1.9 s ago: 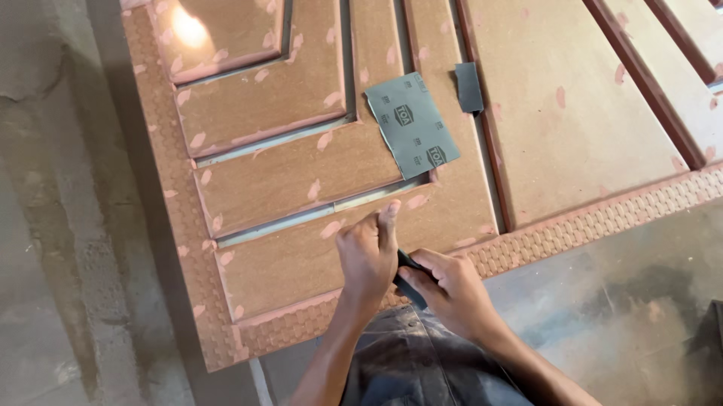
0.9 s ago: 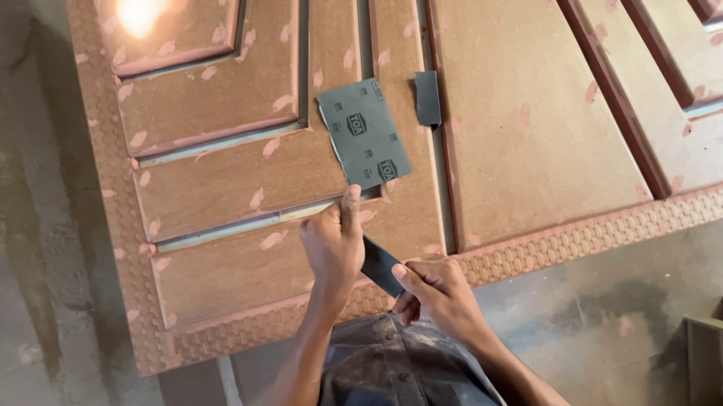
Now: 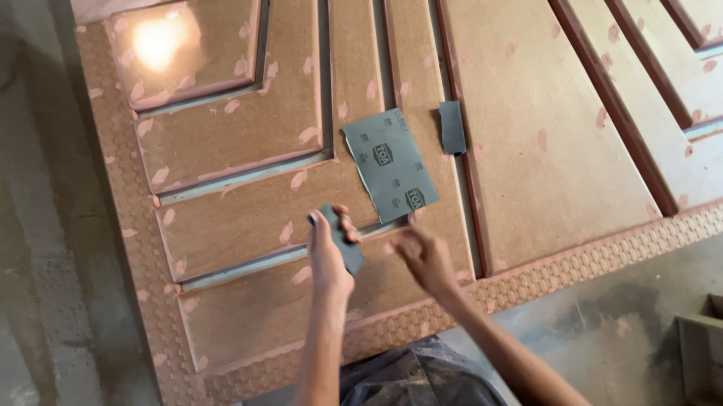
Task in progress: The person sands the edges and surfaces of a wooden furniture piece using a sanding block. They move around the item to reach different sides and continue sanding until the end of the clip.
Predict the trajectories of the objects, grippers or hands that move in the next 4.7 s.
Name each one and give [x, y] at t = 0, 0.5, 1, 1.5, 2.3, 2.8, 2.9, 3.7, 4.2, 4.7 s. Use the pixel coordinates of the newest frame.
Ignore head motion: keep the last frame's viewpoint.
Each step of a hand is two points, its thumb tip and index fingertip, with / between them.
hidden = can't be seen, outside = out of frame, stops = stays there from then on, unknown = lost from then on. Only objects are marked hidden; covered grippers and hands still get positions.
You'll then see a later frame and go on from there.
dark sandpaper-wrapped sanding block: [340, 239] [348, 239] [621, 317] outside outside outside outside outside outside outside
gray-green sandpaper sheet: [390, 165] [399, 172] [597, 329] outside outside outside outside outside outside outside
left hand: [314, 214]/[340, 216] [342, 220]/[347, 204] [641, 292]/[649, 295] outside outside outside outside outside outside outside
right hand: [399, 246]/[397, 239] [422, 221]/[412, 204] [635, 366]/[633, 346] outside outside outside outside outside outside outside

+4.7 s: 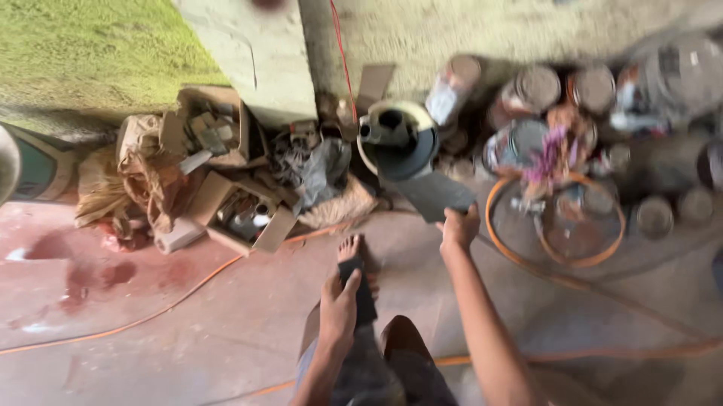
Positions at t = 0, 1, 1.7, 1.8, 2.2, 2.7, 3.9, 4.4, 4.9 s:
dark sandpaper-wrapped sanding block: [359, 292] [411, 220] outside outside outside outside outside outside outside
gray-green sandpaper sheet: [432, 194] [401, 139] hidden hidden hidden hidden hidden hidden hidden
left hand: [360, 270]/[363, 266] [401, 204]/[388, 197] outside outside outside outside outside outside outside
right hand: [448, 206]/[459, 193] [407, 188]/[399, 194] outside outside outside outside outside outside outside

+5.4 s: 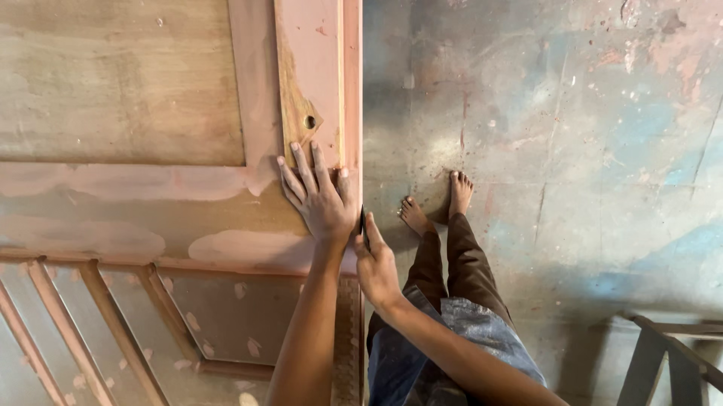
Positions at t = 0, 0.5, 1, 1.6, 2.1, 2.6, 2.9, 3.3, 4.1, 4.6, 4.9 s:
dark sandpaper-wrapped sanding block: [364, 229] [357, 237] hidden hidden [359, 180] [365, 121] [368, 89] [373, 34] outside outside [362, 91]
left hand: [344, 171]/[313, 146] [330, 171]/[313, 145] [329, 173]/[313, 145] [331, 172]/[312, 145] [329, 171]/[313, 145] [332, 171]/[314, 145] [332, 170]/[313, 145] [339, 170]/[317, 147] stops
right hand: [361, 244]/[373, 222] [347, 222]/[365, 205] [359, 211]/[371, 197] [365, 242]/[352, 251] [347, 191]/[369, 163] [350, 199]/[371, 169] [347, 171]/[368, 131] [364, 64]/[377, 41] [350, 8]/outside outside [354, 93]/[371, 57]

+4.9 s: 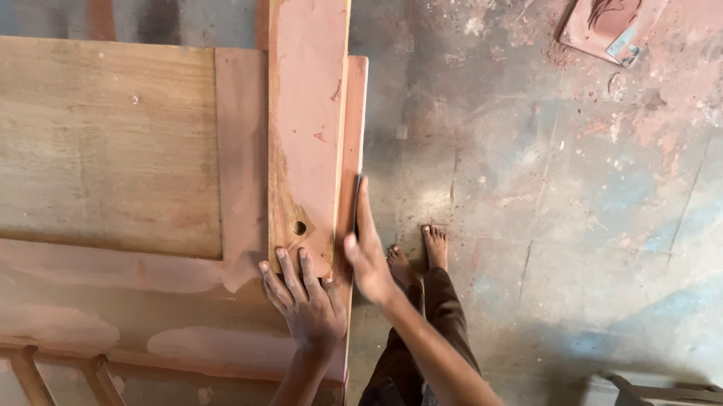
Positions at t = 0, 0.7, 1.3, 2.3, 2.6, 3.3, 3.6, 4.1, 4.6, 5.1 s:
dark sandpaper-wrapped sanding block: [357, 205] [358, 193] [359, 184] [343, 374] [337, 375] [350, 285] [348, 317] [355, 281] [354, 206] [353, 294]
right hand: [348, 215]/[369, 162] [349, 135]/[374, 91] [354, 217]/[374, 175] [344, 348]/[340, 337] [342, 348]/[320, 347] [357, 270]/[352, 261] [357, 289]/[334, 284] [361, 242]/[358, 240] [350, 216]/[370, 174] [348, 310]/[362, 260]

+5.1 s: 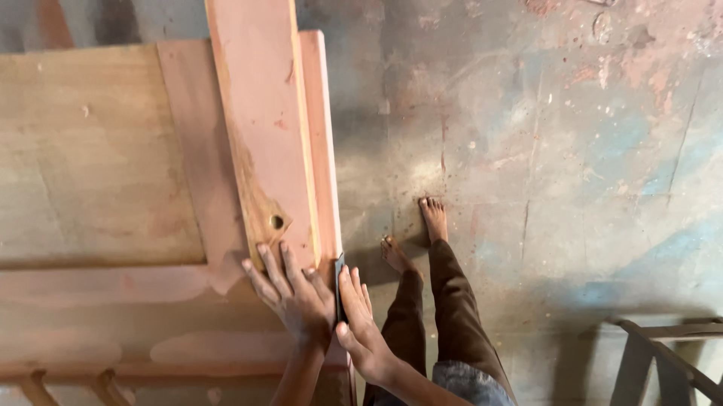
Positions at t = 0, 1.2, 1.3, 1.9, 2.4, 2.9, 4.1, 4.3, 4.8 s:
dark sandpaper-wrapped sanding block: [340, 289] [346, 320] [348, 325] [414, 357] [361, 370] [398, 386] [368, 354] [377, 392] [386, 401]
left hand: [305, 263]/[281, 241] [308, 265]/[286, 240] [307, 266]/[285, 240] [354, 364]/[358, 339] [340, 341]/[348, 332] [337, 300]/[348, 287] [342, 301]/[351, 276] [341, 298]/[352, 276] [341, 291]/[357, 272]
right hand: [336, 305]/[346, 252] [341, 345]/[353, 293] [342, 353]/[356, 306] [422, 368]/[415, 341] [365, 392]/[360, 348] [404, 396]/[386, 358] [374, 363]/[374, 359] [388, 401]/[370, 393] [380, 401]/[375, 379]

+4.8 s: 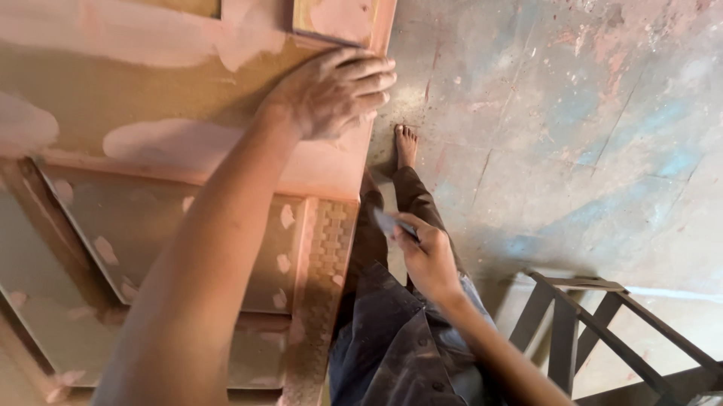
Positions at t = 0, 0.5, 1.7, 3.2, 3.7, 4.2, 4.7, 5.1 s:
dark sandpaper-wrapped sanding block: [398, 228] [354, 239] hidden [355, 252] hidden hidden hidden hidden
left hand: [365, 110]/[387, 93] [328, 250]/[314, 218] [326, 254]/[306, 220] [326, 252]/[309, 219] [327, 253]/[308, 220] [327, 254]/[307, 221] [330, 253]/[310, 220] [333, 253]/[313, 219]
right hand: [393, 226]/[386, 209] [347, 263]/[364, 226] [350, 295]/[366, 238] [361, 292]/[364, 232] [340, 336]/[355, 275] [339, 307]/[360, 248] [352, 267]/[362, 202] [340, 330]/[357, 269]

